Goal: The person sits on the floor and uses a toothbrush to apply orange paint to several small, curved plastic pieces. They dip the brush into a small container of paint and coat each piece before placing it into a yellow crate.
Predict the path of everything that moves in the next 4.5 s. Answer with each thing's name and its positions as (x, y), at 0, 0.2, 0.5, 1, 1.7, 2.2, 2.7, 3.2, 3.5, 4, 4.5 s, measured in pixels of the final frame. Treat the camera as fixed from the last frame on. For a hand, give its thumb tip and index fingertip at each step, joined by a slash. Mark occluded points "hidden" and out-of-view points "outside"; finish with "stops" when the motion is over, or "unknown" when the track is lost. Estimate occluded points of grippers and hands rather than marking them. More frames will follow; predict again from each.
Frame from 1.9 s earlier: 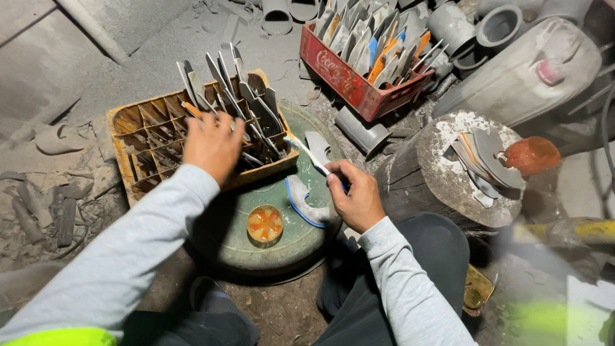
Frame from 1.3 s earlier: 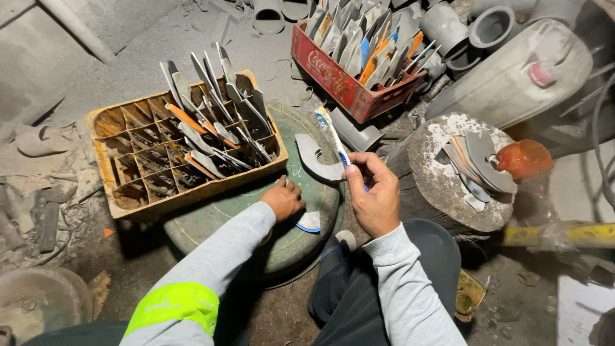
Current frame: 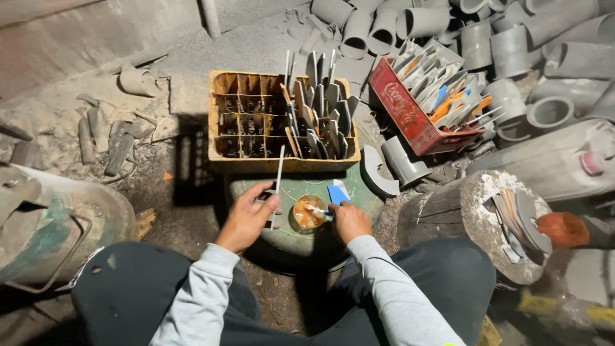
blue and white toothbrush: (325, 212) (328, 210) (345, 218) (356, 199) (341, 194) (357, 188) (362, 187) (334, 203) (333, 203) (359, 180) (330, 212)
white-grey curved plastic piece: (278, 187) (277, 187) (278, 188) (303, 193) (321, 196) (319, 188) (315, 182) (320, 186) (319, 185) (315, 185) (290, 177)
left hand: (278, 198)/(277, 184) (281, 198)/(280, 183) (279, 193)/(287, 190) (287, 194)/(306, 199) (298, 200)/(319, 204) (293, 195)/(316, 200) (290, 191)/(314, 193) (293, 195)/(317, 204) (292, 193)/(317, 204) (292, 199)/(312, 206) (282, 197)/(296, 192)
right hand: (337, 218)/(330, 209) (338, 217)/(339, 212) (354, 220)/(355, 219) (367, 212)/(365, 208) (355, 206)/(354, 198) (365, 201)/(365, 192) (370, 200)/(370, 192) (357, 216)/(349, 204) (359, 212)/(353, 202) (369, 198)/(368, 191) (339, 220)/(338, 210)

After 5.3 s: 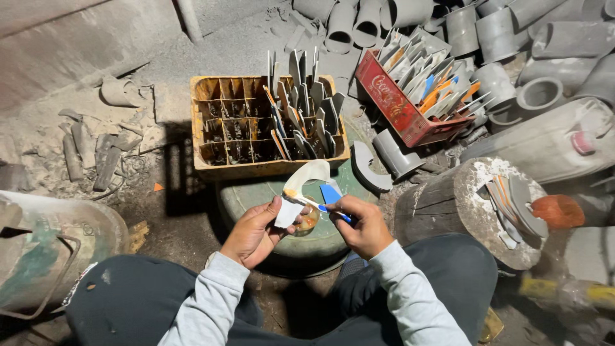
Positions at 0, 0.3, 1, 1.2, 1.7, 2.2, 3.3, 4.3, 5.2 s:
blue and white toothbrush: (319, 207) (361, 176) (348, 178) (326, 188) (356, 176) (328, 204) (332, 200) (315, 209) (343, 188)
white-grey curved plastic piece: (293, 188) (294, 181) (274, 186) (272, 188) (310, 204) (287, 204) (285, 205) (293, 204) (297, 203)
left hand: (276, 197)/(298, 204) (276, 202)/(297, 200) (287, 208)/(293, 181) (297, 214)/(295, 181) (283, 233)/(266, 172) (266, 228)/(267, 208) (271, 231)/(271, 211) (278, 232)/(277, 212) (280, 231)/(279, 214)
right hand: (341, 211)/(336, 203) (368, 187)/(370, 181) (352, 197)/(344, 188) (323, 203)/(316, 216) (354, 192)/(351, 204) (339, 214)/(340, 202) (344, 216)/(342, 206) (340, 215)/(335, 204) (353, 203)/(350, 194)

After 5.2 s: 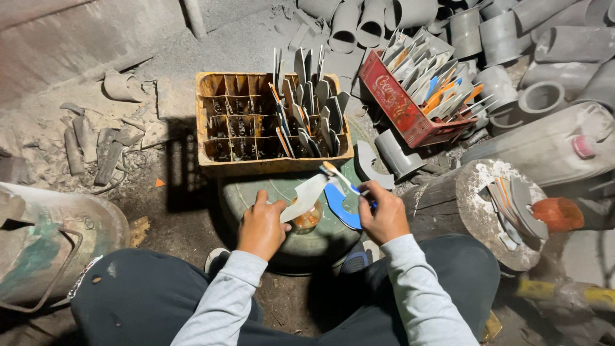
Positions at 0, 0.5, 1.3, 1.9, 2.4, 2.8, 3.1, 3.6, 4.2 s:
blue and white toothbrush: (350, 185) (329, 201) (344, 190) (344, 197) (345, 191) (358, 168) (354, 171) (296, 40) (239, 40)
white-grey curved plastic piece: (304, 200) (301, 200) (302, 197) (305, 202) (307, 202) (318, 198) (327, 202) (265, 88) (238, 56)
left hand: (286, 227)/(285, 211) (289, 227)/(284, 207) (293, 227)/(287, 206) (293, 232)/(289, 208) (292, 232)/(290, 207) (315, 237)/(308, 215) (326, 244)/(321, 221) (254, 184)/(203, 154) (272, 177)/(239, 152)
right hand: (360, 201)/(357, 192) (341, 219)/(340, 207) (358, 203)/(356, 190) (359, 210)/(355, 198) (360, 202)/(358, 192) (363, 188)/(355, 177) (342, 196)/(334, 186) (283, 79)/(286, 69) (250, 65)/(251, 50)

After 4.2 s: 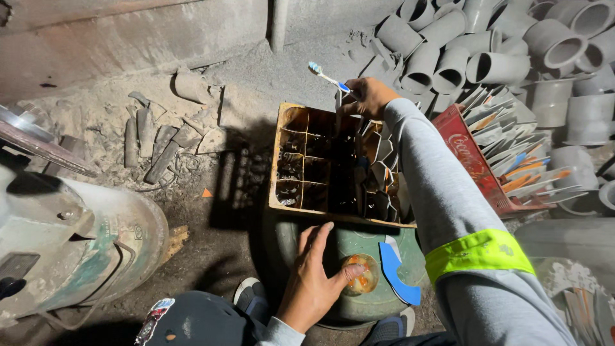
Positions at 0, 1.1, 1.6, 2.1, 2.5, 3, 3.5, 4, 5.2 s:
blue and white toothbrush: (338, 85) (388, 290) (431, 285) (401, 293) (370, 278) (395, 288) (416, 287) (410, 290) (423, 292)
white-grey curved plastic piece: (339, 108) (348, 140) stops
blue curved plastic piece: (393, 277) (393, 277) (409, 276) (362, 241) (343, 231) (340, 260) (367, 275) (373, 282) (369, 276)
left hand: (362, 267)/(326, 222) (365, 296)/(353, 264) (381, 306)/(374, 286) (367, 281)/(361, 263) (339, 262)/(331, 247) (335, 255)/(337, 255) (356, 268)/(364, 275) (363, 276)/(372, 279) (354, 269)/(368, 273)
right hand: (342, 112)/(345, 96) (397, 305)/(402, 289) (411, 302)/(411, 292) (409, 314)/(413, 298) (387, 293)/(380, 278) (410, 292)/(406, 286) (419, 306)/(418, 296) (418, 310)/(418, 301) (431, 315)/(430, 305)

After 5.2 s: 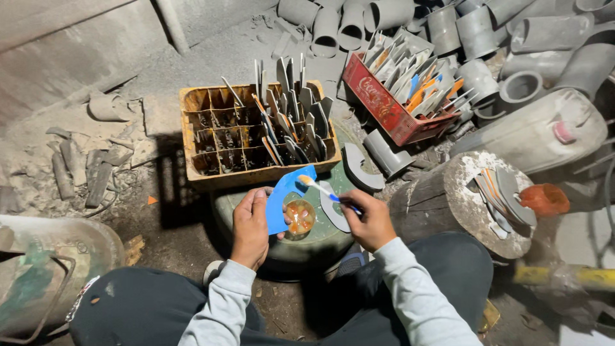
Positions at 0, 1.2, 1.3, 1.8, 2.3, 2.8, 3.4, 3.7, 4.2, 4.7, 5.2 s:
blue and white toothbrush: (331, 195) (336, 189) (314, 207) (320, 207) (347, 181) (349, 183) (349, 181) (342, 193) (322, 215) (321, 212) (328, 227)
blue curved plastic piece: (278, 196) (282, 200) (280, 198) (273, 194) (285, 197) (287, 190) (307, 196) (320, 227) (275, 198) (279, 202) (283, 203)
left hand: (259, 192)/(275, 194) (264, 194)/(279, 196) (261, 193)/(275, 196) (254, 192)/(270, 191) (266, 195)/(281, 198) (273, 197)/(281, 192) (321, 227)/(314, 212) (291, 249)/(304, 198) (252, 227)/(258, 201) (257, 229)/(263, 206) (261, 231)/(267, 211)
right hand: (343, 211)/(340, 204) (348, 204)/(345, 196) (333, 219)/(329, 211) (338, 218)/(334, 209) (354, 197)/(353, 190) (359, 194)/(355, 193) (350, 199)/(344, 205) (348, 206)/(349, 215) (336, 223)/(332, 211) (333, 219)/(333, 214) (341, 232)/(339, 231)

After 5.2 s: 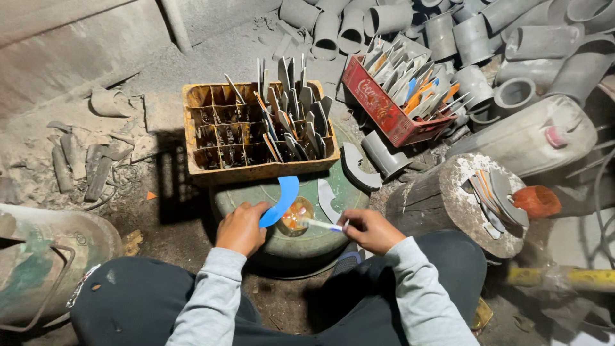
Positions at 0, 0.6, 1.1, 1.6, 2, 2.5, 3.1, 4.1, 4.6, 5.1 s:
blue and white toothbrush: (329, 226) (325, 208) (347, 186) (330, 204) (341, 195) (310, 216) (329, 197) (323, 208) (333, 198) (325, 210)
blue curved plastic piece: (284, 202) (289, 204) (302, 212) (304, 215) (302, 212) (280, 201) (291, 208) stops
left hand: (263, 229)/(269, 209) (270, 229)/(279, 210) (269, 236)/(285, 214) (269, 235)/(288, 215) (271, 232)/(286, 214) (256, 228)/(264, 204) (262, 236)/(274, 214) stops
right hand: (342, 231)/(340, 230) (340, 220)/(335, 210) (359, 200)/(354, 190) (353, 211)/(347, 199) (357, 209)/(353, 198) (324, 219)/(316, 210) (341, 212)/(339, 203) (342, 224)/(336, 211) (351, 212)/(346, 204) (341, 224)/(336, 214)

